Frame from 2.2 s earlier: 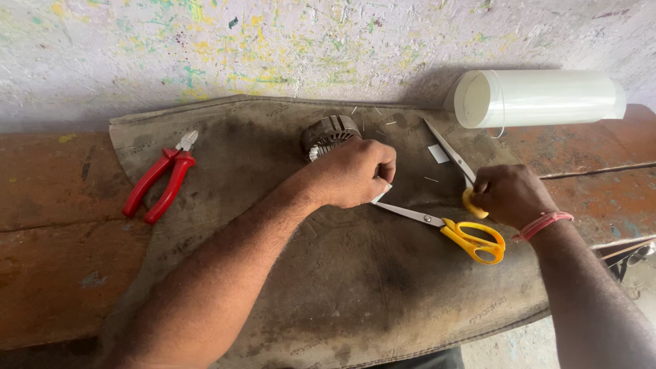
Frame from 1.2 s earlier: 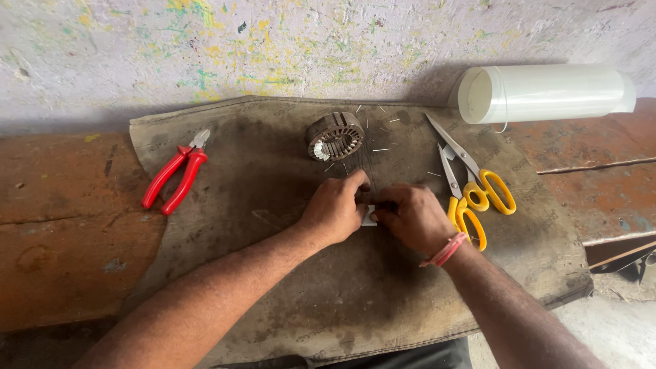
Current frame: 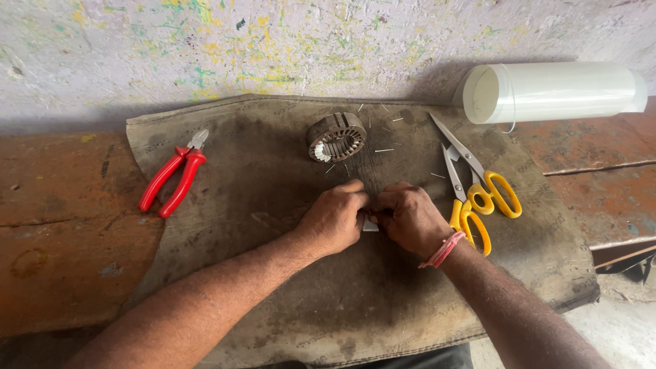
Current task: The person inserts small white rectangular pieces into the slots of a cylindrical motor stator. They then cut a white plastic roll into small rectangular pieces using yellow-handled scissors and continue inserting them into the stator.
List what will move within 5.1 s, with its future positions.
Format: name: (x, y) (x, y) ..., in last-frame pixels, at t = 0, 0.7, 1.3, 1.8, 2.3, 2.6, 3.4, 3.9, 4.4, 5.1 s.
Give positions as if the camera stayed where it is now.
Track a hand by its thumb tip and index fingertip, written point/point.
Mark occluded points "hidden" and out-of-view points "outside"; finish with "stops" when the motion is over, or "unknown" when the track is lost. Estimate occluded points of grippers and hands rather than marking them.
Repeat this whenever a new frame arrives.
smaller yellow-handled scissors: (461, 200) (461, 200) (470, 205) (471, 230) (462, 231) (461, 230) (455, 245) (453, 243) (456, 248) (502, 211)
small white rectangular piece: (370, 223) (367, 222) (372, 220) (377, 217) (375, 218) (374, 218) (377, 219) (376, 215) stops
left hand: (355, 218)/(356, 217) (351, 215)/(356, 218) (371, 228)/(364, 216) (362, 232)/(357, 225) (357, 230)/(357, 221) (357, 231)/(357, 221) (384, 247)/(369, 222) (354, 217)/(381, 193) (356, 214)/(371, 204) (368, 215)/(378, 201)
right hand: (375, 217)/(372, 212) (384, 223)/(374, 218) (450, 177)/(454, 153) (415, 214)/(404, 206) (386, 215)/(398, 214) (386, 214)/(393, 210) (390, 236)/(384, 217) (399, 234)/(382, 215) (401, 244)/(382, 224) (439, 175)/(433, 168)

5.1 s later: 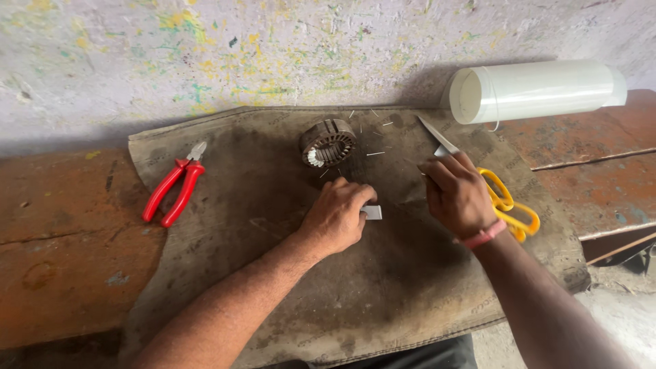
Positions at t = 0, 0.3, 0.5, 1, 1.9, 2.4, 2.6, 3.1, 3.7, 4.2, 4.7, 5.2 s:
cylindrical motor stator: (328, 144) (328, 144) (328, 144) (328, 144) (328, 144) (328, 144) (338, 137) (333, 147) (340, 152) stops
smaller yellow-handled scissors: (494, 205) (470, 181) stops
small white rectangular piece: (372, 212) (380, 188) (374, 147) (374, 144) (364, 155) (360, 156) (352, 165) stops
left hand: (365, 214)/(373, 200) (370, 187)/(372, 184) (364, 142)/(365, 140) (373, 153)/(371, 148) (351, 152)/(354, 152) (339, 124)/(335, 124) (352, 125)/(333, 99) (336, 121)/(333, 124) (338, 123)/(336, 130) (349, 126)/(346, 131) stops
right hand: (429, 172)/(422, 166) (398, 140)/(404, 125) (382, 126)/(372, 133) (387, 150)/(385, 136) (364, 167)/(362, 144) (359, 167)/(363, 155) (352, 175)/(354, 163) (351, 177)/(354, 166) (355, 168)/(358, 161) (354, 169)/(353, 162) (353, 173)/(352, 160) (350, 181)/(362, 163)

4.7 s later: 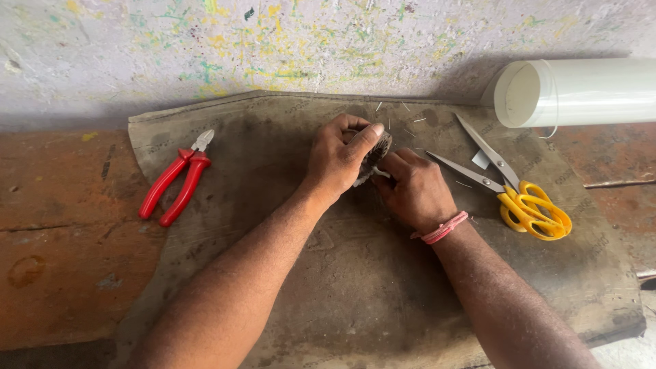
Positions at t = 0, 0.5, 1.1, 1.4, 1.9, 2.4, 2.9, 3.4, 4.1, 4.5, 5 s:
left hand: (378, 128)/(370, 131) (380, 131)/(373, 134) (385, 134)/(378, 137) (385, 135)/(379, 138) (390, 139)/(374, 150) (391, 138)/(374, 149) (392, 139)/(366, 158) (387, 135)/(360, 161) (393, 136)/(366, 140) (396, 140)/(377, 146) (396, 137)/(377, 152)
right hand: (377, 180)/(377, 166) (373, 190)/(389, 170) (379, 180)/(400, 167) (378, 179)/(394, 165) (381, 175)/(387, 160) stops

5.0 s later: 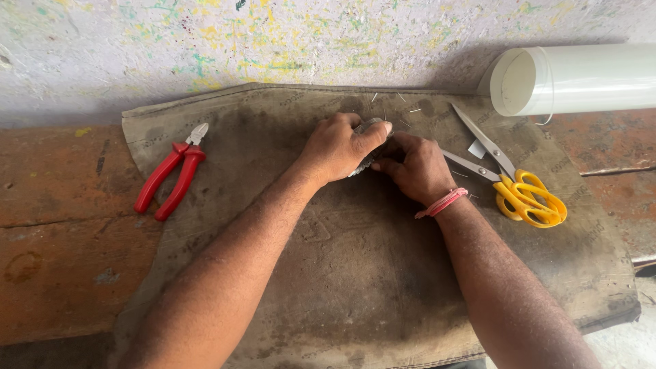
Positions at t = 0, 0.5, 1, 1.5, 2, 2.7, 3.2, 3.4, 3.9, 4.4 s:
cylindrical motor stator: (365, 148) (365, 149) (367, 150) (364, 149) (368, 147) (370, 149) (369, 149) (367, 149) (364, 143) (351, 139)
left hand: (387, 126)/(370, 142) (384, 126)/(360, 132) (382, 125)/(367, 138) (380, 125)/(362, 132) (383, 124)/(356, 132) (386, 126)/(368, 138) (385, 126)/(360, 124) (385, 124)/(356, 121) (361, 173)/(358, 104) (360, 145)/(350, 84)
right hand: (375, 165)/(381, 151) (375, 166)/(383, 152) (375, 166)/(381, 151) (377, 166)/(386, 146) (379, 166)/(388, 140) (379, 166)/(391, 135) (381, 166)/(390, 143) (381, 167)/(392, 144) (414, 139)/(416, 119) (400, 144)/(409, 125)

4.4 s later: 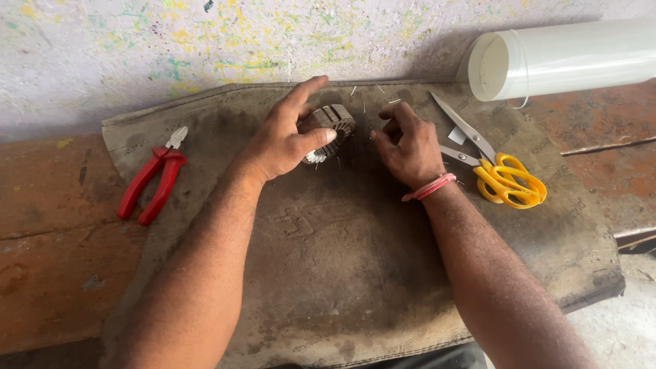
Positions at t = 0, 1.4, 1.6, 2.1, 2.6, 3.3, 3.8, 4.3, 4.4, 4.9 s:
cylindrical motor stator: (328, 132) (343, 128) stops
larger yellow-handled scissors: (483, 144) (483, 144) (483, 144) (499, 148) (500, 150) stops
small white rectangular piece: (457, 135) (457, 135) (457, 135) (457, 135) (456, 135) (375, 215) (376, 213) (372, 210) stops
left hand: (336, 137)/(324, 78) (329, 136)/(325, 101) (329, 135)/(321, 104) (325, 129)/(317, 105) (313, 114)/(307, 94) (375, 196)/(379, 175) (374, 200)/(374, 175) (364, 196)/(362, 183) (363, 196)/(361, 183) (357, 196)/(357, 196)
right hand: (378, 135)/(386, 116) (411, 143)/(416, 130) (420, 148)/(424, 134) (492, 145)/(500, 139) (457, 141)/(464, 126) (383, 202)/(386, 192) (379, 204)/(378, 191) stops

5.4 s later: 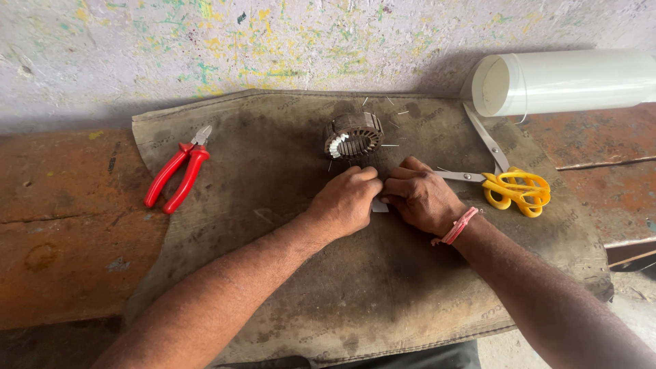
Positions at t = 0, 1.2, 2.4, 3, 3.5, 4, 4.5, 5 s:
smaller yellow-handled scissors: (485, 178) (503, 196) (468, 212) (464, 215) (472, 221) (453, 208) (458, 210) (465, 214)
small white rectangular piece: (379, 206) (386, 199) (383, 195) (383, 195) (385, 193) (381, 185) stops
left hand: (367, 195)/(369, 199) (380, 199)/(368, 193) (365, 210)/(362, 204) (366, 211)/(363, 202) (374, 216)/(366, 198) (371, 199)/(373, 173) (360, 200)/(380, 163) (358, 202)/(377, 167)
right hand: (385, 201)/(385, 194) (442, 171)/(431, 174) (388, 191)/(397, 184) (387, 189)/(399, 187) (395, 185)/(406, 182) (403, 202)/(384, 184) (400, 206)/(386, 193) (405, 215)/(389, 202)

